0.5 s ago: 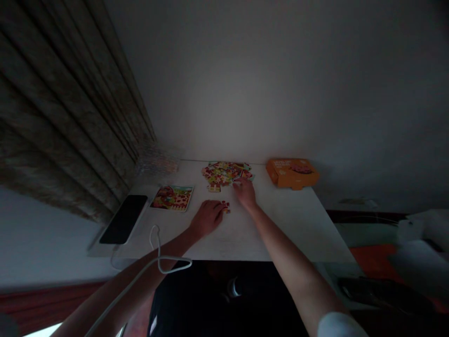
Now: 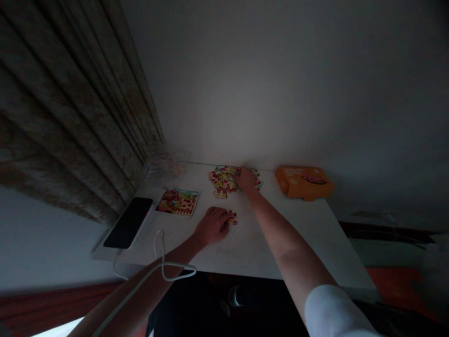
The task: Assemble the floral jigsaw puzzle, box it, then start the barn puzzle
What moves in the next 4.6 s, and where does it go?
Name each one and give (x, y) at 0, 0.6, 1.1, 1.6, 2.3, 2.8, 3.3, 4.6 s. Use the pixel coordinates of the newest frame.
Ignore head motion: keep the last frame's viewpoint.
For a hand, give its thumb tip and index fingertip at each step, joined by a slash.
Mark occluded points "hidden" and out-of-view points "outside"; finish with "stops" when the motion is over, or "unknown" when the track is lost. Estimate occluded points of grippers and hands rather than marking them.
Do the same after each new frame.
dark red jigsaw piece: hidden (251, 182) (251, 211) (248, 217) (246, 225) (244, 219) (244, 220) (234, 229)
left hand: (226, 224)/(233, 218) (226, 223)/(232, 217) (226, 221)/(232, 212) (227, 221)/(232, 214) (243, 220)/(248, 216) (234, 220)/(237, 213) (225, 227)/(229, 215) (221, 226)/(230, 219)
right hand: (235, 176)/(239, 171) (244, 182)/(250, 175) (251, 213)/(258, 203) (251, 216)/(251, 209) (245, 221)/(244, 218) (250, 217)/(247, 212) (248, 217)/(245, 213) (235, 235)/(239, 228)

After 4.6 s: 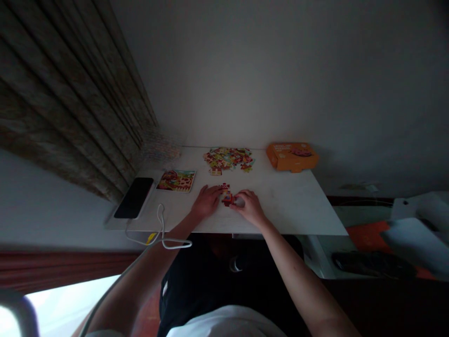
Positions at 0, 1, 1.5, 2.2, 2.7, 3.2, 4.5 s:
dark red jigsaw piece: (229, 199) (239, 199) stops
red and yellow jigsaw piece with blue stripe: hidden hidden (248, 158) (253, 161) (253, 185) (247, 193) (243, 192)
left hand: (217, 198)/(225, 192) (223, 200)/(227, 189) (222, 200)/(225, 189) (221, 200)/(224, 189) (217, 196)/(223, 189) (232, 201)/(237, 188) (243, 200)/(241, 200)
right hand: (230, 204)/(233, 198) (244, 185)/(243, 180) (244, 161)/(245, 157) (250, 166)/(251, 159) (253, 189)/(257, 178) (247, 194)/(248, 188) (246, 196)/(248, 192)

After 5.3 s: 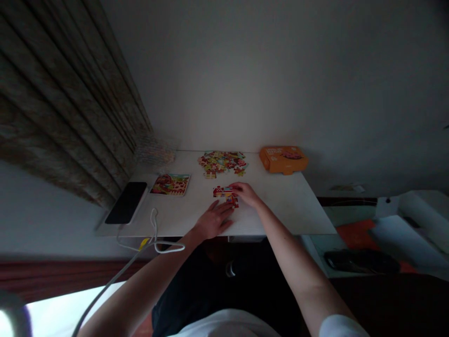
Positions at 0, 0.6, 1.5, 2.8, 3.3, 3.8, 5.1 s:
left hand: (231, 222)/(236, 212) (231, 223)/(237, 211) (218, 197)/(220, 190) (221, 194)/(224, 190) (227, 213)/(234, 201) (226, 211)/(232, 202) (229, 166)/(232, 159)
right hand: (230, 191)/(229, 188) (232, 191)/(228, 189) (233, 202)/(227, 197) (233, 202)/(227, 197) (234, 202)/(229, 194) (239, 179)/(236, 176) (245, 166)/(243, 164)

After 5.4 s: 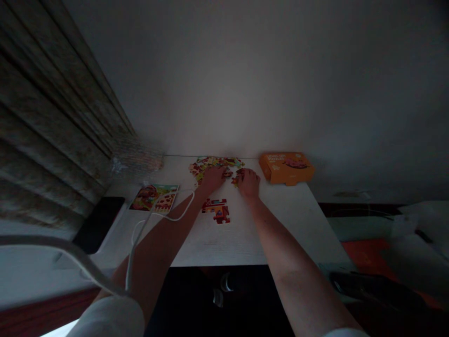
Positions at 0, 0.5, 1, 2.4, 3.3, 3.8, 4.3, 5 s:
red jigsaw piece with yellow tip: hidden (236, 178) (245, 174) (232, 215) (231, 215) (232, 215) (236, 215) (236, 215)
red and lime jigsaw piece with white stripes: hidden hidden hidden hidden hidden hidden (227, 171) (240, 185)
left hand: (224, 176)/(225, 171) (229, 179)/(231, 173) (227, 217)/(228, 205) (215, 221)/(222, 212) (217, 225)/(226, 213) (220, 230)/(231, 218) (221, 230)/(231, 218) (217, 221)/(222, 209)
right hand: (242, 174)/(241, 172) (235, 174)/(235, 175) (246, 168)/(247, 172) (234, 211)/(230, 207) (234, 209)/(230, 206) (234, 207)/(231, 206) (227, 175)/(221, 164) (235, 184)/(238, 175)

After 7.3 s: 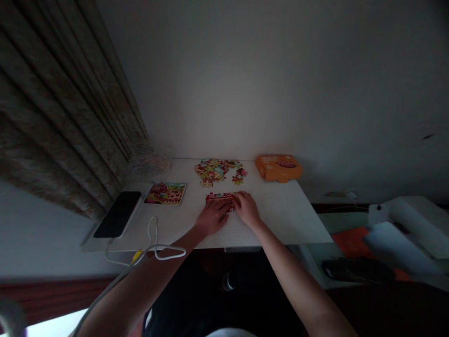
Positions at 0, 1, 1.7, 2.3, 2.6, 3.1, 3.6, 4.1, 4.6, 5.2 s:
pale green and red jigsaw piece: hidden hidden hidden hidden hidden hidden hidden (206, 174) (220, 202) (222, 195)
left hand: (227, 215)/(232, 207) (227, 215)/(230, 205) (225, 206)/(229, 204) (243, 175)/(242, 169) (243, 173)/(242, 171) (215, 165)/(210, 161) (211, 161)/(200, 156) (218, 182)/(212, 173) (219, 209)/(218, 201) (220, 214)/(223, 205)
right hand: (234, 200)/(231, 195) (229, 211)/(226, 201) (231, 211)/(229, 206) (233, 205)/(234, 198) (234, 205)/(233, 198) (232, 205)/(233, 199) (231, 206)/(234, 199) (232, 205)/(234, 198) (224, 206)/(224, 199) (226, 195)/(225, 193)

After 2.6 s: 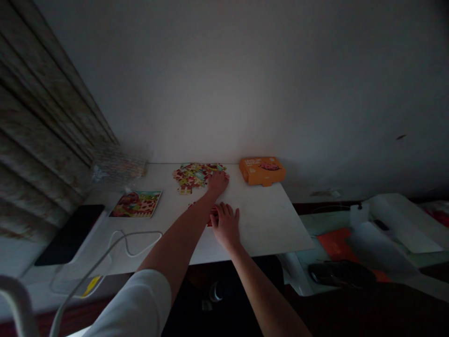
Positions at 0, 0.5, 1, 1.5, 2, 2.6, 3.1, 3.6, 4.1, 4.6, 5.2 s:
pale green and red jigsaw piece: hidden hidden hidden (181, 182) (193, 214) (198, 206) (193, 199) stops
left hand: (226, 178)/(225, 176) (195, 171)/(191, 166) (192, 166)/(180, 161) (197, 189)/(191, 180) (196, 220)/(193, 212) (197, 226)/(200, 215) (198, 227)/(201, 218) (198, 227)/(202, 218) (200, 225)/(202, 209) (191, 194)/(194, 187) (188, 183)/(187, 178)
right hand: (213, 215)/(214, 207) (211, 214)/(214, 207) (210, 216)/(214, 207) (211, 215)/(214, 207) (200, 217)/(201, 209) (204, 204)/(204, 201) (201, 196)/(196, 195) (198, 199)/(197, 196) (218, 214)/(220, 207) (214, 219)/(216, 210) (213, 220)/(216, 210)

